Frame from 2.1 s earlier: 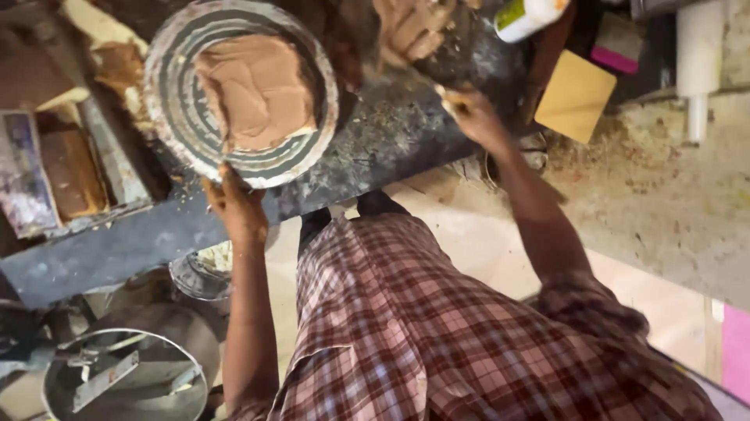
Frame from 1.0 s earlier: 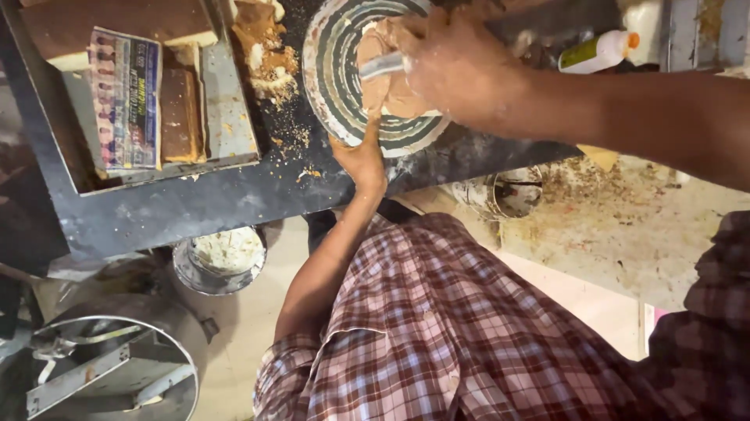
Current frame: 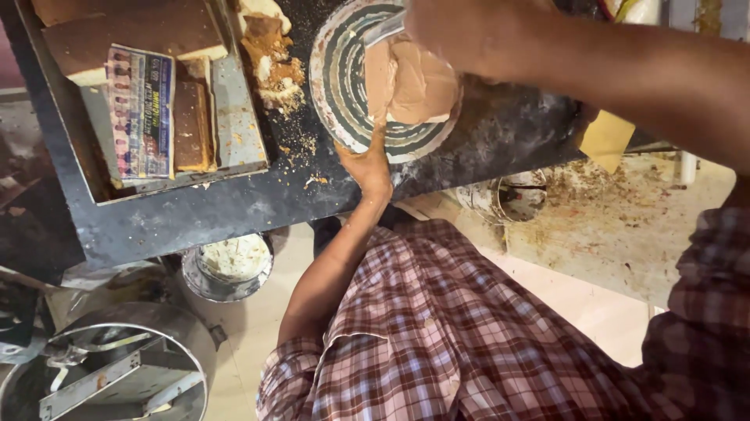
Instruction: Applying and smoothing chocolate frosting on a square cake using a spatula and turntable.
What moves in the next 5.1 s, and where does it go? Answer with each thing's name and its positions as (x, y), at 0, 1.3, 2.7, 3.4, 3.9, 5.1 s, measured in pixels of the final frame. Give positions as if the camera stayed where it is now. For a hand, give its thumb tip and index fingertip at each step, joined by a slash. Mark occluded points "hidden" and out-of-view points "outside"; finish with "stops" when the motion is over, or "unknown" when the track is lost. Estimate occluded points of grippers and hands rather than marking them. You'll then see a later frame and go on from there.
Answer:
round striped cake turntable: (386, 80) (416, 89) (404, 106) (391, 117) (400, 115) (454, 92)
square chocolate-frosted cake: (410, 77) (447, 93) (428, 113) (399, 131) (416, 120) (491, 105)
long metal spatula with wooden handle: (404, 21) (526, 144) (480, 103) (425, 104) (478, 127) (545, 81)
left hand: (382, 123)/(347, 113) (331, 126)/(305, 110) (396, 153)/(327, 141) (398, 156)/(331, 138) (398, 156)/(333, 136) (379, 158)/(317, 137)
right hand: (441, 45)/(455, 44) (551, 155)/(552, 142) (510, 112)/(507, 101) (431, 134)/(413, 96) (471, 155)/(475, 144) (541, 92)/(542, 80)

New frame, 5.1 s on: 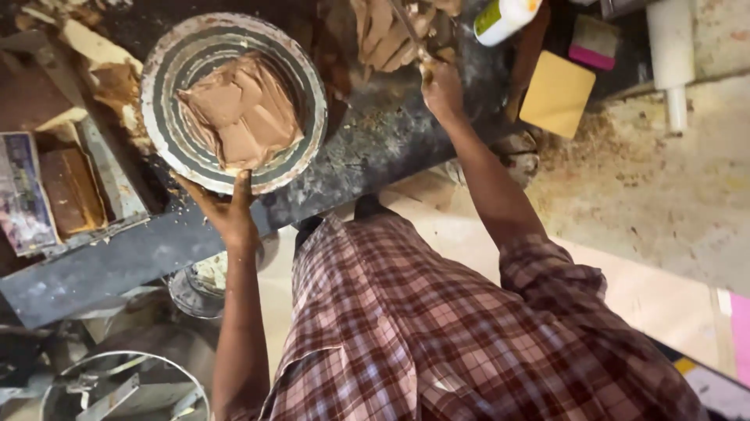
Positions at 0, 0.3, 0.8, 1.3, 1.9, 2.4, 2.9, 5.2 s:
round striped cake turntable: (233, 103) (209, 124) (233, 207) (233, 207) (233, 207) (233, 207) (233, 207) (226, 199)
square chocolate-frosted cake: (240, 111) (211, 134) (225, 232) (225, 232) (225, 232) (225, 232) (225, 232) (209, 223)
long metal spatula with wooden handle: (423, 54) (408, 92) (424, 102) (413, 90) (418, 90) (434, 88) (442, 97) hidden
left hand: (246, 176)/(174, 170) (235, 188)/(168, 181) (81, 410)/outside outside outside outside (185, 363)/(181, 354) (212, 194)/(203, 176)
right hand: (424, 66)/(420, 53) (416, 104)/(408, 99) (428, 108)/(420, 100) (418, 96)/(412, 90) (421, 96)/(415, 88) (439, 97)/(431, 84) (450, 115)/(440, 99) unknown

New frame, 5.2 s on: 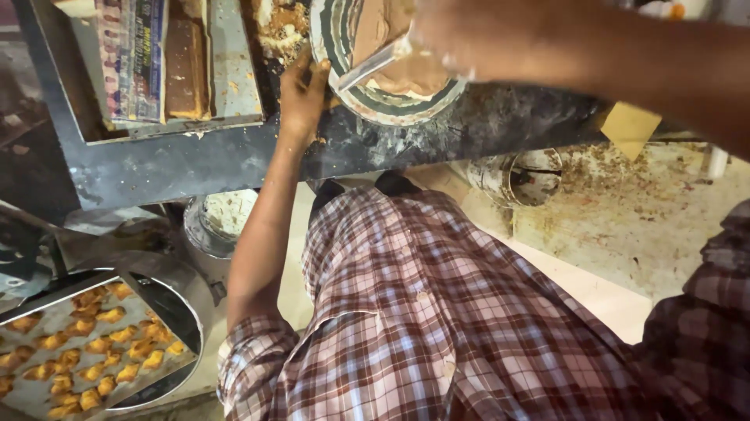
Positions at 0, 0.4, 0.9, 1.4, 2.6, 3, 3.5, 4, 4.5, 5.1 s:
round striped cake turntable: (393, 44) (410, 49) (462, 21) (523, 8) (441, 71) (426, 72) (451, 75) (485, 52) (568, 17) (515, 38)
square chocolate-frosted cake: (396, 49) (407, 44) (487, 25) (559, 10) (439, 80) (423, 66) (460, 77) (503, 48) (605, 18) (547, 33)
long metal spatula with wooden handle: hidden (434, 73) (598, 78) (564, 77) (417, 55) (480, 69) (436, 29) (590, 74) (601, 69) (593, 96)
left hand: (326, 63)/(317, 43) (322, 38)/(313, 17) (321, 55)/(304, 32) (350, 91)/(330, 70) (368, 97)/(340, 70) (367, 96)/(343, 70) (377, 91)/(356, 70) (355, 74)/(348, 58) (371, 79)/(363, 59) (356, 91)/(347, 78)

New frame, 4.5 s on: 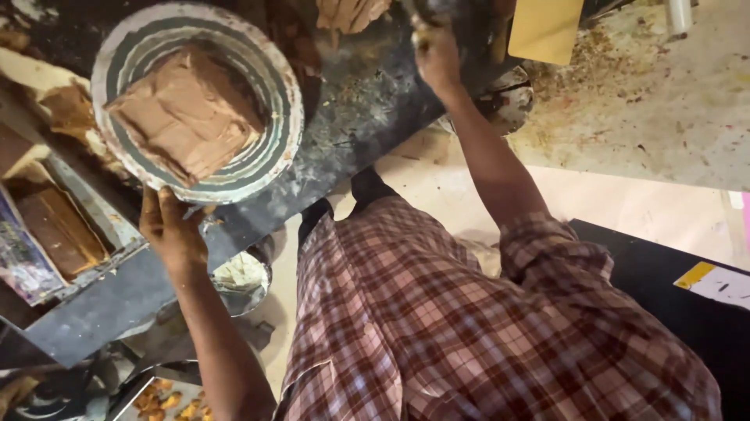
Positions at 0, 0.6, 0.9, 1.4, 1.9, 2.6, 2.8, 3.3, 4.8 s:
round striped cake turntable: (197, 103) (201, 128) (218, 132) (215, 147) (226, 142) (240, 136) (236, 137) (216, 131) (241, 151)
square chocolate-frosted cake: (185, 115) (190, 131) (208, 133) (192, 156) (224, 140) (211, 139) (215, 136) (201, 126) (222, 147)
long metal spatula with wooden handle: (420, 26) (402, 73) (269, 149) (158, 213) (138, 169) (198, 188) (216, 190) (343, 122) (201, 184)
left hand: (166, 193)/(158, 174) (170, 203)/(168, 188) (176, 203)/(166, 186) (183, 200)/(169, 183) (187, 195)/(175, 175) (161, 160)/(160, 147) (149, 153)/(161, 148) (138, 178)/(136, 162) (207, 199)/(184, 184)
right hand: (426, 37)/(420, 29) (399, 80)/(391, 69) (299, 146)/(283, 148) (219, 203)/(229, 193) (199, 171)/(211, 162) (226, 174)/(232, 164) (263, 187)/(261, 170) (363, 143)/(347, 136) (268, 167)/(266, 157)

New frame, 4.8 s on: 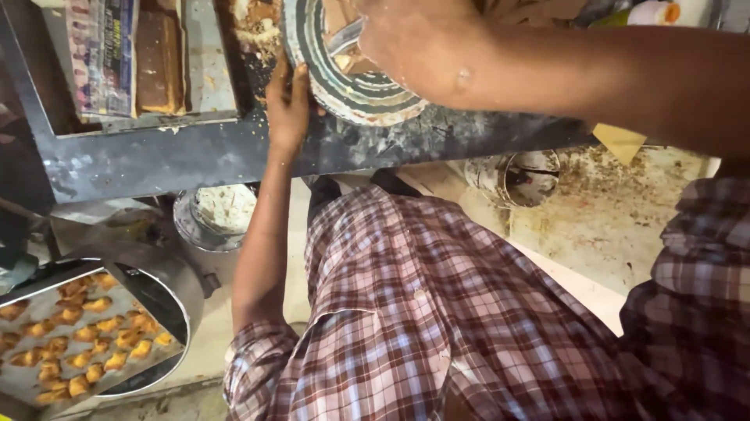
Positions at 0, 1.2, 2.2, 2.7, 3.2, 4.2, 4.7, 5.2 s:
round striped cake turntable: (363, 44) (394, 41) (376, 9) (380, 30) (383, 24) (387, 27) (384, 21) (384, 33)
square chocolate-frosted cake: (349, 29) (399, 32) outside (382, 10) (374, 10) (397, 7) (390, 6) (380, 17)
long metal spatula with wooden handle: (355, 32) hidden (593, 38) (549, 39) (370, 12) outside outside (393, 12)
left hand: (303, 69)/(285, 43) (321, 60)/(309, 35) (302, 32)/(302, 12) (302, 38)/(292, 19) (311, 39)/(302, 19) (315, 35)/(307, 15) (304, 10)/outside outside

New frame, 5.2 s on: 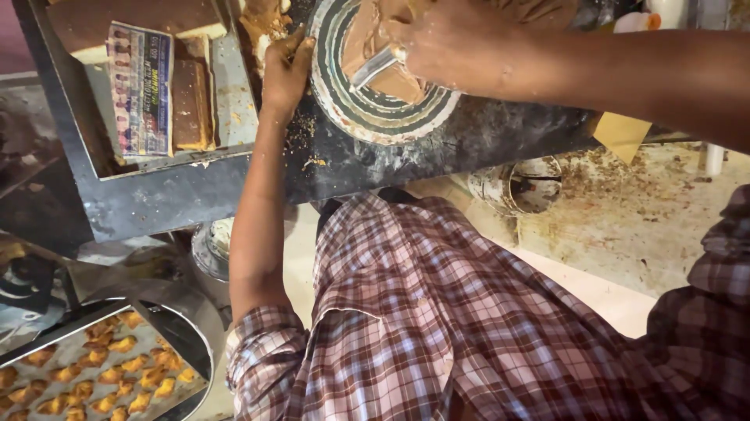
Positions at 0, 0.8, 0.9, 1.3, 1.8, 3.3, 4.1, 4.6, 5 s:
round striped cake turntable: (386, 66) (365, 48) (364, 38) (340, 43) (329, 21) (343, 42) (352, 38) (365, 36) (371, 33)
square chocolate-frosted cake: (381, 51) (376, 37) (376, 26) (349, 34) (339, 14) (352, 32) (361, 29) (375, 26) (383, 22)
long metal spatula with wooden handle: (396, 54) (548, 69) (548, 81) (507, 150) (534, 129) (522, 88) (514, 107) (478, 77) (480, 70)
left hand: (309, 42)/(306, 30) (277, 38)/(264, 22) (281, 55)/(263, 35) (268, 64)/(256, 48) (270, 74)/(249, 63) (279, 76)/(279, 61) (290, 84)/(282, 68) (304, 84)/(287, 67) (311, 80)/(294, 61)
right hand: (439, 47)/(450, 42) (550, 92)/(548, 87) (540, 100)/(540, 95) (508, 155)/(508, 147) (533, 130)/(536, 123) (516, 109)/(525, 80) (513, 121)/(509, 117) (477, 104)/(472, 90) (483, 103)/(477, 90)

